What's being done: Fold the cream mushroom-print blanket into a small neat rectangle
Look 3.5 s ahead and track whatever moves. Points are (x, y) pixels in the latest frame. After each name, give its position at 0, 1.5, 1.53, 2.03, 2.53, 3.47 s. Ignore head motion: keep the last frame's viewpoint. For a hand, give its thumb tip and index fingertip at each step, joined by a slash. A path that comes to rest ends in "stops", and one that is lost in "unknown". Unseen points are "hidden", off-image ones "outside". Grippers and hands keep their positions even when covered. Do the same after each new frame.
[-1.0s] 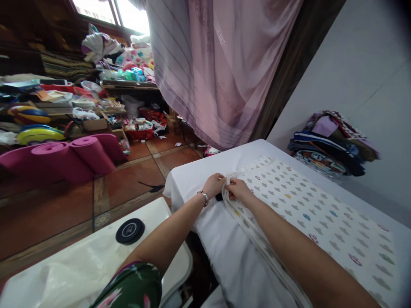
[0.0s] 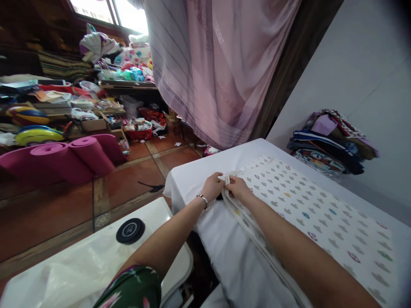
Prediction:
cream mushroom-print blanket: (302, 212) (308, 218) (308, 217) (311, 223) (305, 226) (307, 226)
right hand: (227, 188)/(224, 182) outside/(325, 290) outside/(329, 295) outside outside (274, 252)/(267, 248)

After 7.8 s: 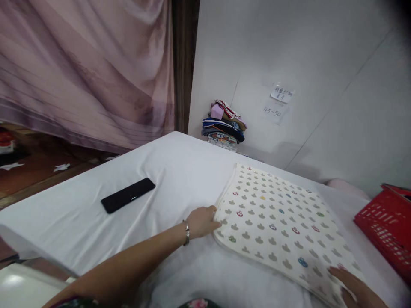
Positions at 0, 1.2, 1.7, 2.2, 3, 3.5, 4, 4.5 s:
cream mushroom-print blanket: (283, 218) (279, 206) (278, 202) stops
left hand: (219, 223)/(217, 214) (225, 199)/(224, 196) stops
right hand: (340, 289)/(327, 273) (234, 174)/(235, 178) (231, 171)/(233, 176) (236, 172)/(235, 171) (235, 176)/(234, 177) stops

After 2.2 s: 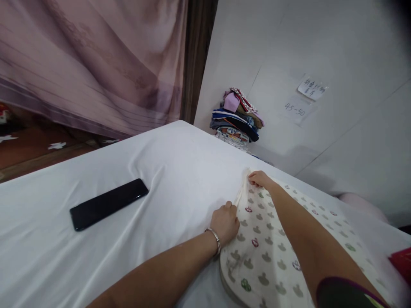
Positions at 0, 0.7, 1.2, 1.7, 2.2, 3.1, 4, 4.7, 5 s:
right hand: (249, 180)/(248, 178) (249, 185)/(246, 186) (252, 185)/(248, 186) (248, 184)/(244, 185) (248, 184)/(245, 185) (253, 184)/(249, 185) (251, 182)/(247, 184) (248, 184)/(243, 185) unknown

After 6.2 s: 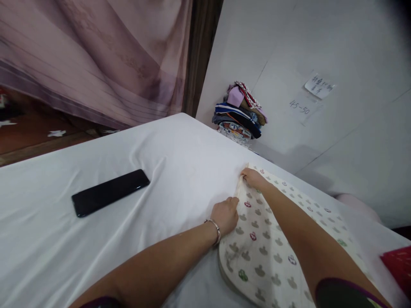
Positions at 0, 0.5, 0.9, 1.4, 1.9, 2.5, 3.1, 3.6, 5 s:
cream mushroom-print blanket: (302, 231) (303, 230) (301, 227) (300, 227) (303, 240) (299, 235) (299, 234) (299, 233) (312, 262)
left hand: (233, 211)/(238, 204) (234, 212)/(235, 209) (234, 213)/(236, 209) (234, 213)/(235, 209) (234, 212)/(235, 207) (236, 210)/(234, 207) (236, 210)/(234, 208) (234, 211)/(234, 208) (236, 206)/(230, 208)
right hand: (246, 177)/(240, 177) (251, 172)/(247, 164) (246, 171)/(245, 167) (247, 175)/(246, 171) (247, 208)/(243, 199) (244, 191)/(240, 191) (241, 188)/(239, 189) (242, 186)/(241, 184) (236, 263)/(236, 239)

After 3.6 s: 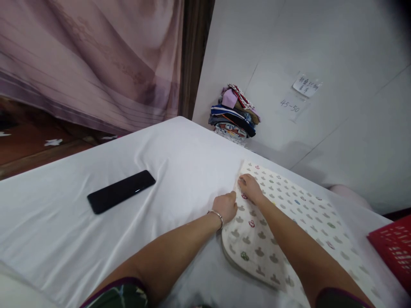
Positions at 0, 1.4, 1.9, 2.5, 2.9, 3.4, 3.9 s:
cream mushroom-print blanket: (292, 218) (303, 240) (310, 251) (306, 247) (307, 244) (294, 224) (294, 226)
left hand: (234, 203)/(234, 201) (235, 199)/(230, 201) (228, 216)/(223, 219) (236, 211)/(229, 207) (232, 203)/(227, 204) (234, 201)/(229, 198) (269, 267)/(263, 255)
right hand: (240, 182)/(239, 179) (238, 247)/(237, 227) (236, 258)/(232, 244) (228, 262)/(227, 260) (226, 262)/(227, 257) (229, 263)/(229, 244) outside

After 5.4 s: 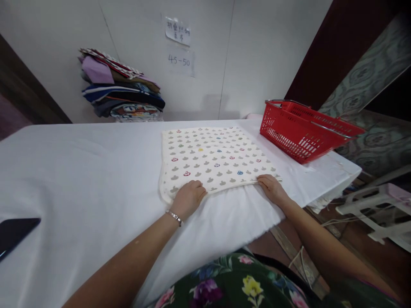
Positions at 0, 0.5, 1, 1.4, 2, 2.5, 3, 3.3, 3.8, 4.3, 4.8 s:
cream mushroom-print blanket: (212, 155) (212, 156) (212, 156) (213, 156) (213, 156) (216, 157) (216, 159) (216, 159) (215, 160) (216, 162) (216, 163)
left hand: (206, 192)/(204, 197) (206, 191)/(203, 195) (206, 194)/(205, 193) (205, 189)/(205, 187) (204, 188)/(204, 187) (206, 189)/(205, 190) (207, 190)/(205, 192) (207, 191)/(205, 193) (209, 196)/(205, 198) (205, 200)/(207, 197) (200, 199)/(204, 199)
right hand: (260, 183)/(256, 182) (262, 181)/(255, 178) (261, 178)/(257, 175) (260, 180)/(256, 181) (255, 182)/(252, 183) (253, 189)/(252, 187) (251, 192)/(248, 191) (238, 190)/(236, 191) (231, 195)/(230, 196) (228, 200)/(225, 201) (218, 204)/(214, 204)

